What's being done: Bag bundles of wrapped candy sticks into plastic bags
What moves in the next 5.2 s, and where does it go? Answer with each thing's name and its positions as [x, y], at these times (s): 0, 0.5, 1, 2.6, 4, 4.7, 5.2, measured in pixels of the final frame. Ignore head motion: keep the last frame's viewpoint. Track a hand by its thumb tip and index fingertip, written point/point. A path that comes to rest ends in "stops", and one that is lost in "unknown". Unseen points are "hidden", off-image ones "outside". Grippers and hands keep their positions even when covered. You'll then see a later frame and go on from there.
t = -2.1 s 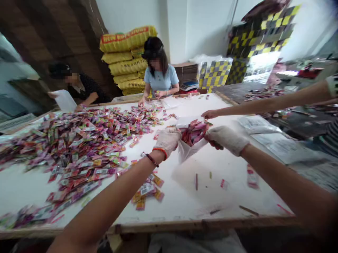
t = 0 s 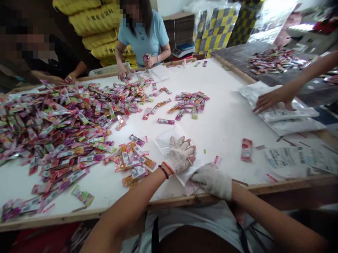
white plastic mailer bag: [177, 151] [182, 147] [183, 147] hidden hidden hidden hidden
left hand: [195, 158]/[195, 148] [193, 160]/[198, 151] [184, 180]/[182, 168] [123, 158]/[115, 150] [141, 155]/[141, 156] [144, 128]/[144, 122] [145, 119]/[144, 116]
right hand: [193, 181]/[194, 182] [203, 182]/[200, 186] [207, 167]/[201, 166] [156, 177]/[144, 161] [172, 169]/[169, 170] [171, 126]/[169, 125] [168, 120]/[169, 120]

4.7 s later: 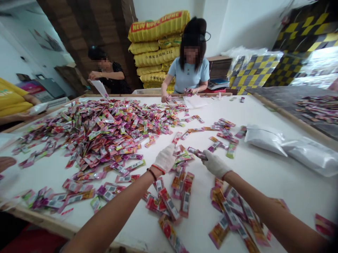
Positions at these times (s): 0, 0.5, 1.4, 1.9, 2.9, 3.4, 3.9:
bundle of wrapped candy sticks: [198, 153] [198, 150] [177, 155] [174, 160] [176, 173] [185, 201] [171, 172]
left hand: [176, 154]/[176, 148] [178, 145]/[176, 140] [171, 162]/[172, 159] [157, 180]/[158, 176] [162, 192]/[165, 187] [157, 193]/[161, 188] [162, 203]/[166, 194]
right hand: [204, 160]/[202, 157] [200, 151]/[201, 151] [182, 157]/[180, 154] [178, 165]/[177, 159] [181, 176]/[179, 172] [188, 200]/[185, 200] [176, 180]/[176, 173]

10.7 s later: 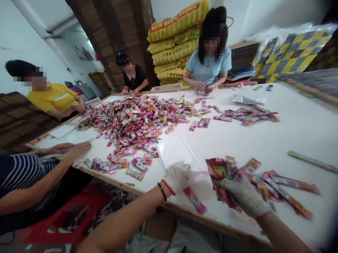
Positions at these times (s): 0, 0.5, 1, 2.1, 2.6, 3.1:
bundle of wrapped candy sticks: [224, 180] [201, 182] hidden [209, 143] [198, 115] [195, 121]
white plastic mailer bag: [181, 159] [185, 166] [188, 161] [196, 151] [197, 136] [196, 134]
left hand: [190, 176]/[187, 173] [197, 169]/[199, 174] [205, 170]/[202, 169] [192, 133]/[189, 139] unknown
right hand: [216, 180]/[215, 175] [202, 184]/[199, 179] [203, 180]/[202, 175] [217, 145]/[215, 148] [213, 113]/[219, 117] [218, 125]/[221, 133]

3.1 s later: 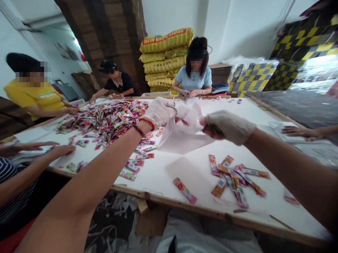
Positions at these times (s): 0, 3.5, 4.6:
white plastic mailer bag: [185, 132] [190, 199] [191, 179]
left hand: [176, 114]/[173, 117] [167, 207]/[173, 191] [189, 206]/[189, 184]
right hand: [200, 125]/[203, 131] [230, 219]/[222, 208] [201, 179]/[203, 181]

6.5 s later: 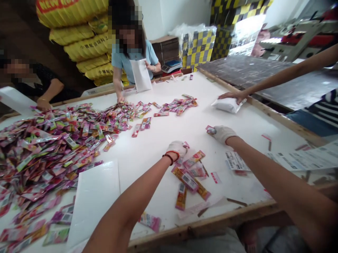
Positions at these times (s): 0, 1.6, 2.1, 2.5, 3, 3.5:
bundle of wrapped candy sticks: [211, 131] [157, 124] [163, 125] [171, 119] [183, 111] [184, 113]
small bunch of pink candy sticks: [185, 146] [141, 123] [159, 113] [170, 107] [159, 108] [158, 117]
left hand: [187, 151]/[184, 150] [141, 128]/[139, 124] unknown
right hand: [211, 135]/[214, 133] [158, 124]/[158, 123] [162, 124]/[166, 123] unknown

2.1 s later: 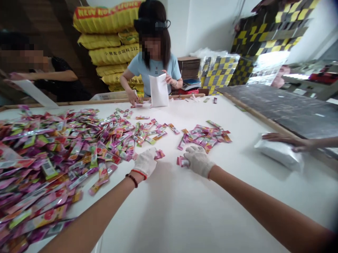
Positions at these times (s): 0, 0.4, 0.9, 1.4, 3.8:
bundle of wrapped candy sticks: [183, 162] [197, 157] [218, 151] [212, 147] outside
small bunch of pink candy sticks: [178, 142] [193, 134] [182, 137] [176, 146] outside

